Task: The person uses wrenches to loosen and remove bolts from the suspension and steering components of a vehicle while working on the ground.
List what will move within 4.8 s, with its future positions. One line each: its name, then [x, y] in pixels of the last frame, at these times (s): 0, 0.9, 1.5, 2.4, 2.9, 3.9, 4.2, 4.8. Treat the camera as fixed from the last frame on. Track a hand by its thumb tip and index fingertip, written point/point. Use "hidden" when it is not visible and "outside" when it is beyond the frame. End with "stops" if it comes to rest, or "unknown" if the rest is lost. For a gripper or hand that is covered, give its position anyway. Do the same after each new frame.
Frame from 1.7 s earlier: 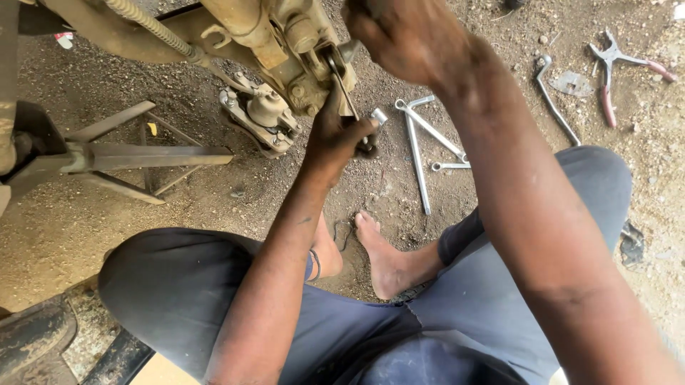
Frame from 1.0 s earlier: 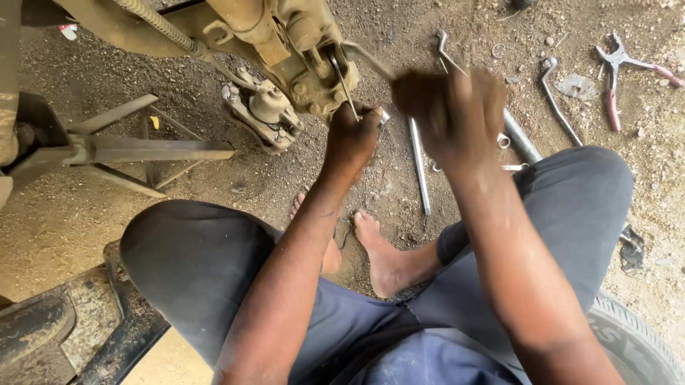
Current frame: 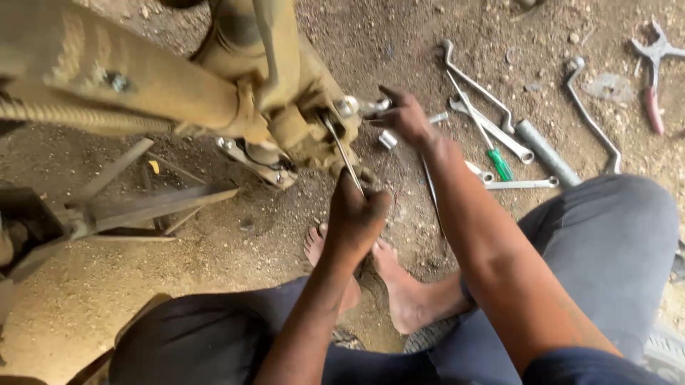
long offset ring spanner: [369, 107] [353, 78] [337, 49] [354, 81] [434, 127] [583, 170] [496, 130] [376, 0]
small steel wrench: [348, 163] [351, 161] [355, 172] [358, 173] [359, 168] [368, 158] stops
left hand: [381, 193]/[371, 183] [380, 196]/[371, 181] [392, 200]/[382, 185] [394, 199]/[382, 196] [390, 187]/[388, 199] [396, 191]/[400, 191] [392, 195]/[391, 178] [393, 201]/[395, 182]

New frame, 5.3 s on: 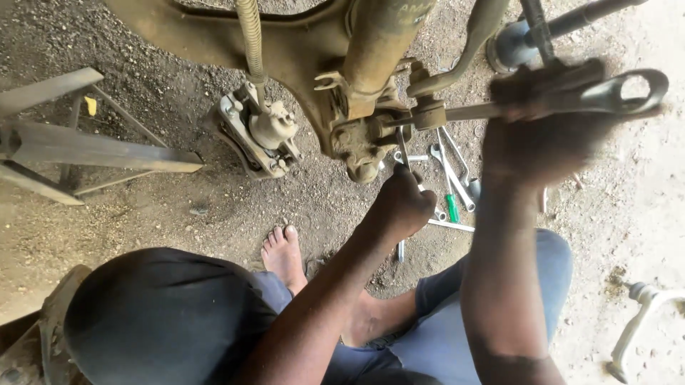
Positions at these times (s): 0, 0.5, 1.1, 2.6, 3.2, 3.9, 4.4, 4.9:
long offset ring spanner: [514, 107] [466, 196] hidden [524, 254] [523, 104] [505, 126] [461, 198] [404, 154]
small steel wrench: [406, 160] [401, 157] [409, 166] [404, 180] [399, 171] [394, 163] [391, 162] [388, 164]
left hand: [421, 193]/[410, 180] [415, 188]/[406, 177] [447, 180]/[438, 194] [424, 208]/[418, 192] [414, 204]/[407, 187] [410, 201]/[402, 191] [401, 197]/[398, 190] [403, 195]/[391, 183]
right hand: [650, 90]/[598, 67] [517, 252]/[519, 225] [386, 139]/[386, 141] [532, 291]/[505, 264] [638, 63]/[570, 99] [568, 120]/[525, 132] [513, 272]/[489, 256] [380, 164]/[378, 163]

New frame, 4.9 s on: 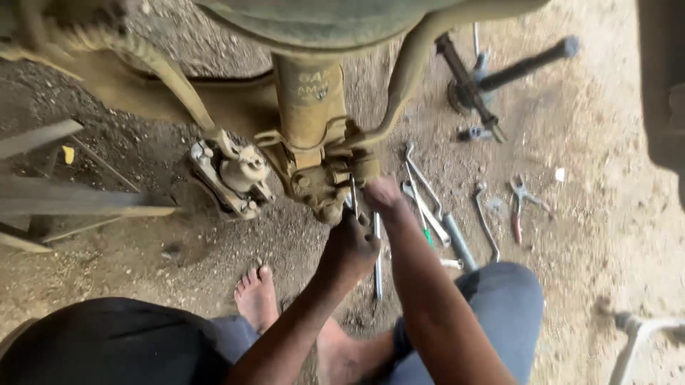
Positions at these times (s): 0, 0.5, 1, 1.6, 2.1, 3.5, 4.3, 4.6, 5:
long offset ring spanner: [375, 190] [364, 193] [448, 203] [476, 207] [447, 116] [418, 228] [359, 189] [405, 179] [446, 203]
left hand: [371, 232]/[359, 221] [372, 230]/[368, 226] [381, 232]/[376, 223] [380, 234]/[375, 221] [378, 231]/[373, 220] [371, 231]/[360, 225] [373, 231]/[369, 223] [374, 233]/[375, 232] [376, 227]/[368, 230]
right hand: [353, 202]/[352, 200] [358, 208]/[348, 205] [447, 218]/[425, 210] [554, 191]/[512, 212] [569, 81]/[485, 93] [451, 292]/[444, 267] [350, 196]/[343, 190] [378, 188]/[371, 182] [440, 247]/[462, 212]

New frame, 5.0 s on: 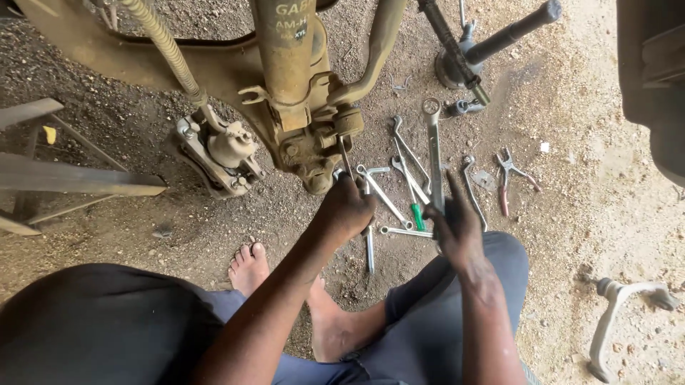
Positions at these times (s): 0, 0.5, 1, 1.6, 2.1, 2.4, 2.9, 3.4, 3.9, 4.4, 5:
long offset ring spanner: [437, 171] [479, 193] [431, 100] [426, 72] [419, 172] [393, 192] [367, 163] [350, 144] [393, 182] [449, 196] [432, 79]
small steel wrench: [347, 166] [348, 164] [345, 168] [343, 168] [337, 162] [339, 163] [337, 189] [335, 166] [337, 166] [340, 166] [341, 170]
left hand: [369, 196]/[361, 199] [363, 198]/[359, 197] [365, 202]/[362, 204] [360, 199]/[354, 194] [353, 197]/[346, 190] [357, 198]/[350, 196] [362, 187]/[347, 193] [358, 181]/[354, 200] [357, 189]/[354, 212] [358, 203]/[356, 199] [355, 205]/[356, 204]
right hand: [431, 214]/[453, 180] [500, 216]/[480, 204] [442, 83]/[416, 89] [459, 50]/[425, 60] [454, 183]/[473, 188] [434, 248]/[424, 221] [346, 152]/[341, 145] [339, 148]/[333, 152] [408, 187]/[395, 168] [443, 203]/[437, 197] [467, 69]/[444, 51]

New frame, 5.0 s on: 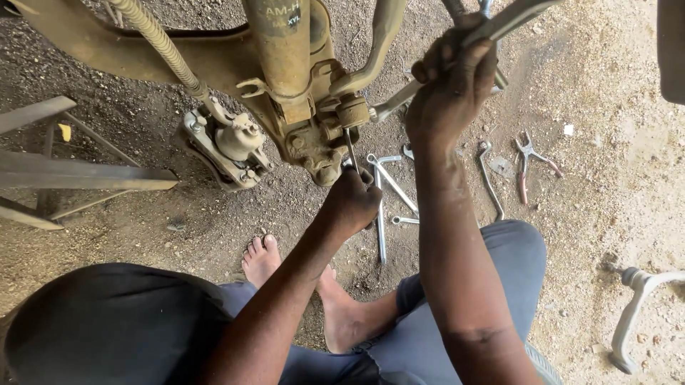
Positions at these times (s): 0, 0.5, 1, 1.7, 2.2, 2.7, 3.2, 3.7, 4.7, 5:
long offset ring spanner: [449, 59] [419, 67] [387, 120] [370, 150] [360, 138] [368, 148] [390, 161] [469, 151] [405, 62] [434, 99]
small steel wrench: [353, 157] [349, 157] [349, 152] [352, 155] [349, 160] [352, 157] [347, 155] [347, 155] [345, 151] [341, 149]
left hand: [368, 194]/[369, 192] [366, 191]/[361, 183] [365, 188]/[363, 193] [374, 183]/[369, 195] [378, 178]/[377, 192] [377, 181]/[374, 191] [372, 182]/[369, 190] [353, 185]/[347, 174] [353, 185]/[348, 180] [348, 184]/[339, 176]
right hand: [489, 46]/[463, 26] [438, 67]/[411, 59] unknown

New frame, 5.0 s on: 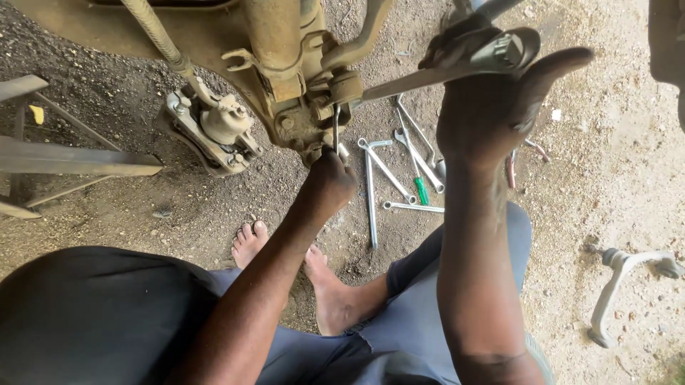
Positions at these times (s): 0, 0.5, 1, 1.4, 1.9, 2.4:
long offset ring spanner: [433, 77] [404, 172] [392, 171] [384, 162] [349, 127] [327, 108]
small steel wrench: [335, 135] [331, 141] [327, 138] [322, 132] [320, 135] [322, 128]
left hand: [343, 171]/[333, 163] [339, 173]/[331, 174] [323, 170]/[319, 175] [317, 157]/[314, 159] [315, 165]/[312, 171] [329, 157]/[317, 165]
right hand: [583, 63]/[493, 49] [475, 246]/[442, 231] [437, 242]/[427, 220] [431, 236]/[416, 206] [348, 139]/[346, 137] [329, 107]/[322, 102]

